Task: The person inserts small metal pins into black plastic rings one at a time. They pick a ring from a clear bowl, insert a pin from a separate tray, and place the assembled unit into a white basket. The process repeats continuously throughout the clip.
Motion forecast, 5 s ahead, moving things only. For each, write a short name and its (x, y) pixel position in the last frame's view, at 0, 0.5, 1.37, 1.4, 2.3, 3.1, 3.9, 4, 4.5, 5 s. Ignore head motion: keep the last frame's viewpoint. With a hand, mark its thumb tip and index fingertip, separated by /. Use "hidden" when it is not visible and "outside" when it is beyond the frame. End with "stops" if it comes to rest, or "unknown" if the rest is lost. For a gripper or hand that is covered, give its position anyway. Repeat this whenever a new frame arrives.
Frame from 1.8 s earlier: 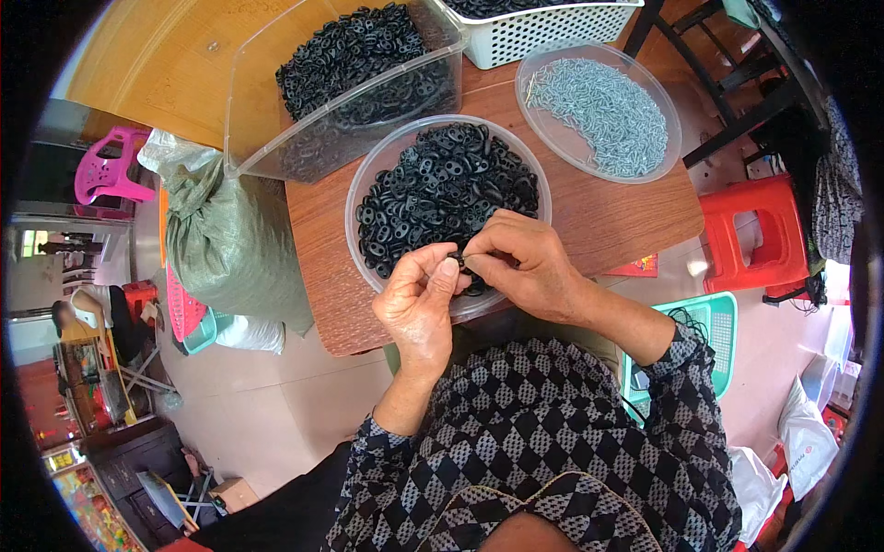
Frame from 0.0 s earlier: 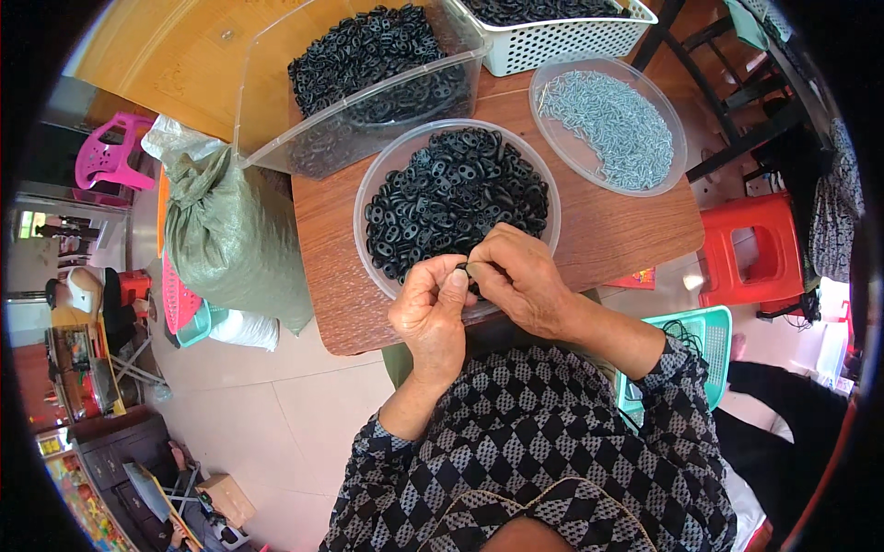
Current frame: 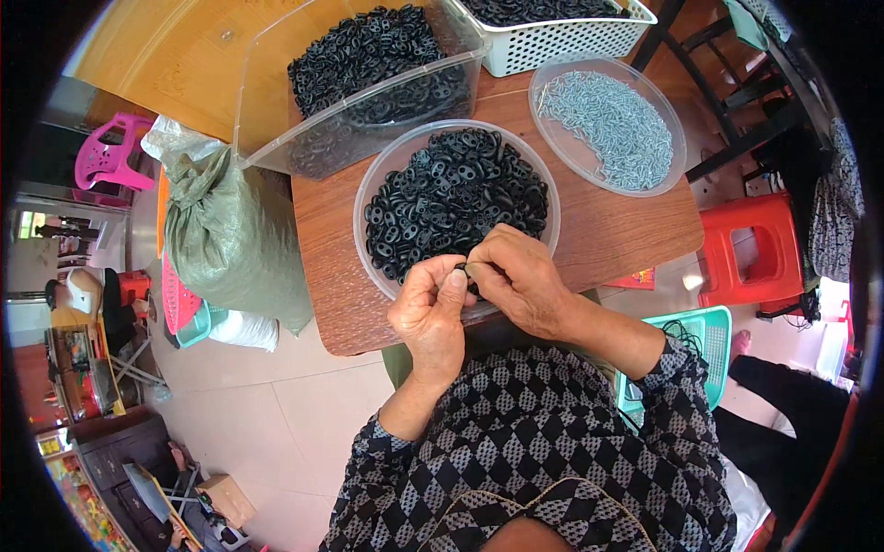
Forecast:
black plastic ring: (463, 268) (411, 259) (417, 257) (417, 254) (448, 260) (450, 253) (453, 250) (453, 250) (459, 253) (462, 253)
small metal pin: (466, 265) (414, 258) (421, 254) (421, 253) (446, 256) hidden hidden hidden hidden hidden
left hand: (459, 270)/(458, 262) (412, 261)/(407, 246) (415, 256)/(412, 242) (415, 255)/(413, 241) (432, 252)/(432, 241) (439, 254)/(436, 244) (448, 254)/(440, 234) (449, 255)/(440, 233) (450, 253)/(447, 233) (459, 262)/(452, 233)
right hand: (475, 271)/(483, 271) (491, 227)/(488, 214) (475, 239)/(481, 233) (474, 241)/(482, 236) (470, 234)/(459, 227) (468, 252)/(459, 238) (472, 248)/(465, 238) (472, 251)/(466, 237) (475, 265)/(470, 243) (475, 271)/(477, 240)

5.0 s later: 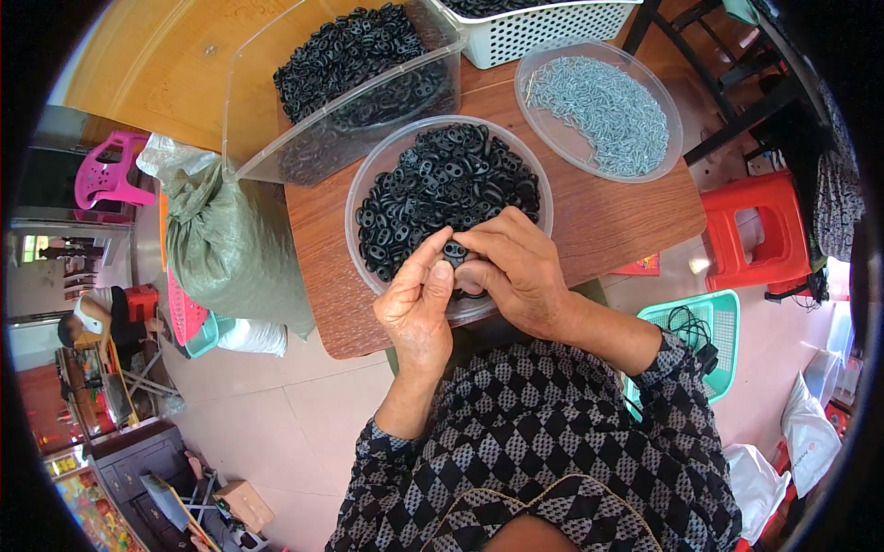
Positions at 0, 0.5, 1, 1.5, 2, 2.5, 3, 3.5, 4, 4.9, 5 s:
black plastic ring: (453, 253) (455, 255) (456, 261) (451, 268) (453, 256) (475, 186) hidden hidden hidden hidden hidden
black plastic ring: (453, 251) (455, 254) (456, 260) (451, 267) (453, 255) (475, 184) hidden hidden hidden hidden hidden
black plastic ring: hidden hidden hidden hidden hidden hidden hidden hidden (423, 241) (451, 247) (449, 249)
left hand: (449, 262)/(441, 233) (457, 265)/(443, 236) (454, 272)/(444, 243) (453, 278)/(436, 251) (445, 265)/(440, 244) (428, 235)/(419, 214) (411, 249)/(404, 227) (410, 239)/(412, 216) (420, 235)/(409, 218) (451, 242)/(448, 242) (448, 245)/(447, 243)
right hand: (467, 270)/(467, 239) (466, 274)/(469, 240) (468, 278)/(469, 247) (457, 281)/(456, 253) (462, 270)/(465, 246) (487, 191)/(490, 178) (530, 28)/(532, 15) (526, 146)/(525, 135) (458, 247)/(455, 241) (512, 196)/(513, 198) (548, 126)/(545, 124)

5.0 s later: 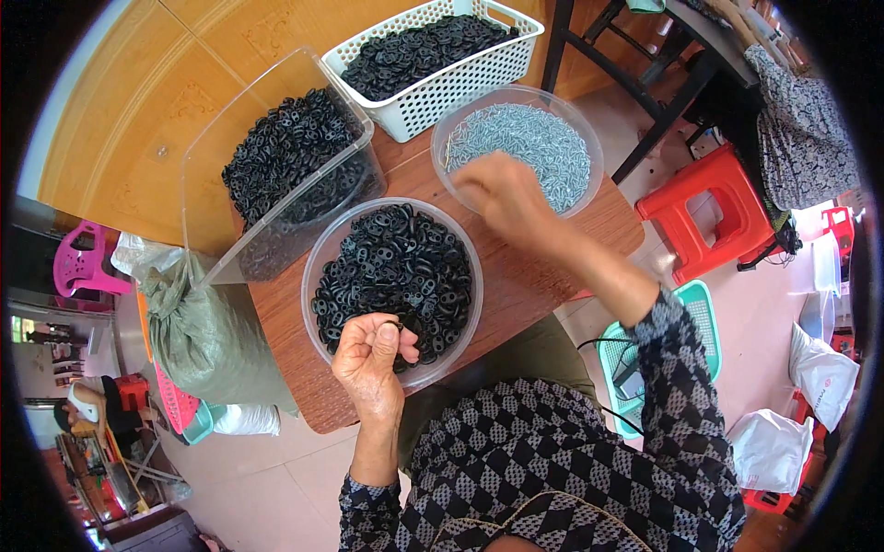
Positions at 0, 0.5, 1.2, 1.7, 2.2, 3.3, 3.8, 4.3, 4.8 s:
right hand: (466, 189)/(464, 188) (490, 168)/(479, 165) (465, 176)/(469, 176) (485, 172)/(489, 172) (441, 239)/(431, 221) (478, 165)/(484, 159) (490, 179)/(488, 175) (483, 187)/(480, 186) (485, 183)/(488, 187)

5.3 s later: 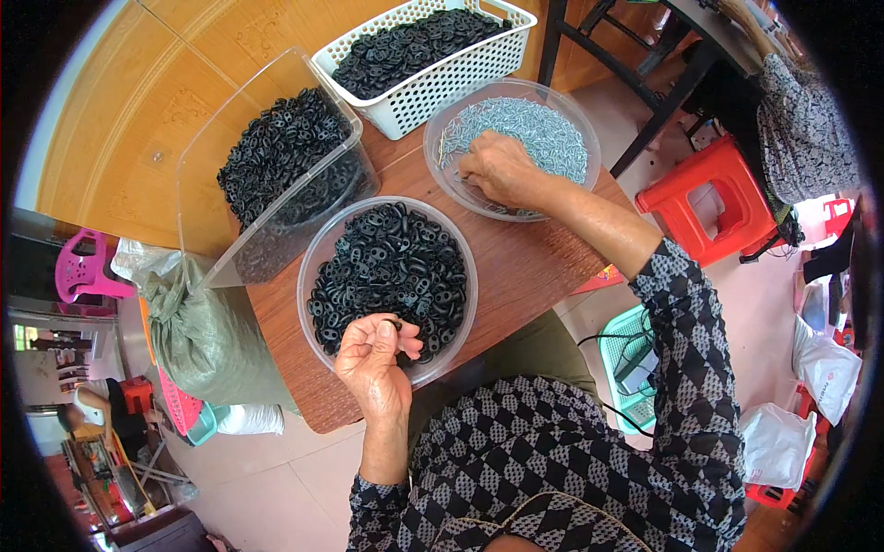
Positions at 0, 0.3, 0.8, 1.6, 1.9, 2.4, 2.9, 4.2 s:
black plastic ring: (394, 324) (393, 324) (393, 314) (395, 296) (393, 306) (391, 313) (394, 324) (389, 330)
small metal pin: hidden hidden hidden (413, 302) (410, 305) (405, 311) (400, 317) (389, 327)
right hand: (472, 175)/(472, 174) (473, 176)/(474, 175) (466, 179)/(471, 176) (427, 295)/(435, 291) (411, 309)/(419, 309) (406, 326)/(419, 320) (409, 314)/(412, 315) (400, 330)/(412, 327)

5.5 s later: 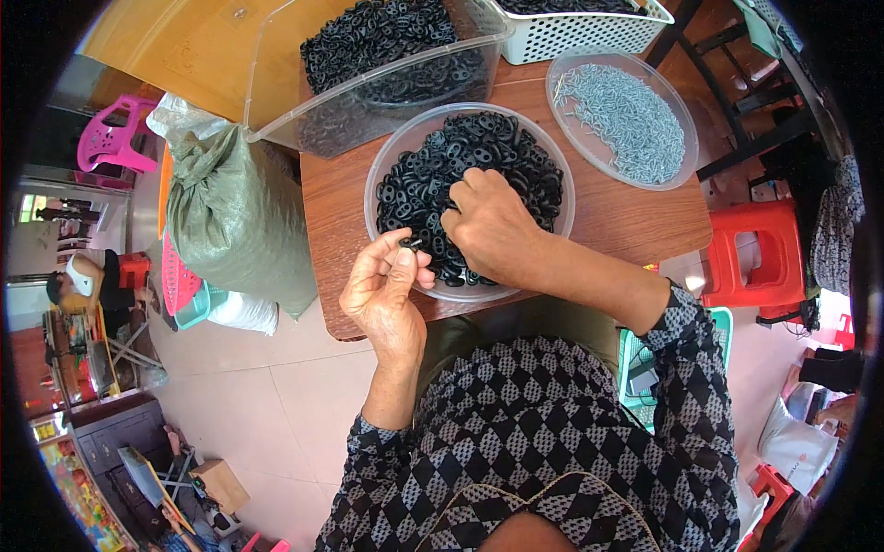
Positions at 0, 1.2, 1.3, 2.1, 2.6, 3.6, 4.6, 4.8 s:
black plastic ring: (412, 244) (434, 228) (434, 228) (449, 238) (457, 240) (462, 233) (470, 228) (469, 230)
small metal pin: (414, 243) (437, 224) (436, 224) (453, 233) (459, 233) hidden hidden hidden
left hand: (406, 248)/(401, 231) (431, 231)/(420, 217) (432, 231)/(421, 217) (450, 241)/(443, 223) (457, 240)/(448, 222) (466, 239)/(453, 207) (463, 235)/(458, 208) (465, 235)/(461, 208)
right hand: (455, 238)/(461, 228) (473, 233)/(471, 224) (473, 233)/(471, 224) (482, 223)/(471, 211) (478, 221)/(469, 208) (482, 230)/(474, 223) (476, 245)/(478, 207) (475, 253)/(481, 211)

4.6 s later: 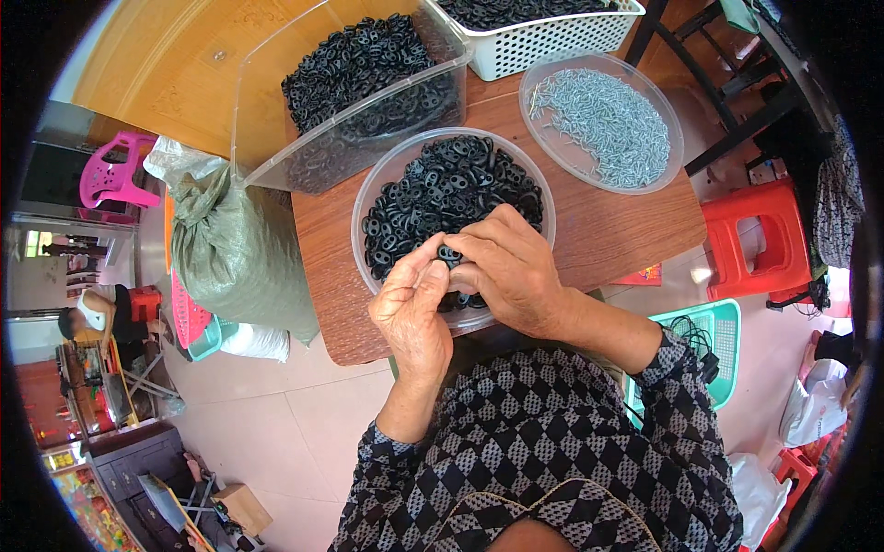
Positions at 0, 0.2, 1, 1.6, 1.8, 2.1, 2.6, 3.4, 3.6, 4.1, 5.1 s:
black plastic ring: (449, 257) (448, 259) (460, 254) (468, 242) (468, 241) (468, 242) (464, 248) (500, 106) hidden hidden hidden
black plastic ring: (449, 255) (448, 258) (460, 252) (468, 241) (468, 239) (468, 240) (464, 247) (500, 105) hidden hidden hidden
left hand: (443, 264)/(438, 238) (445, 265)/(440, 238) (459, 265)/(448, 238) (462, 260)/(455, 223) (462, 252)/(454, 216) (462, 257)/(449, 223) (458, 257)/(450, 229) (383, 253)/(373, 233) (381, 267)/(369, 253) (430, 252)/(426, 229) (459, 256)/(441, 233)
right hand: (457, 272)/(454, 237) (457, 281)/(456, 241) (469, 274)/(470, 239) (475, 260)/(483, 228) (475, 257)/(484, 224) (474, 260)/(483, 226) (469, 264)/(475, 232) (511, 111)/(510, 98) outside (535, 94)/(531, 82) (474, 253)/(473, 254)

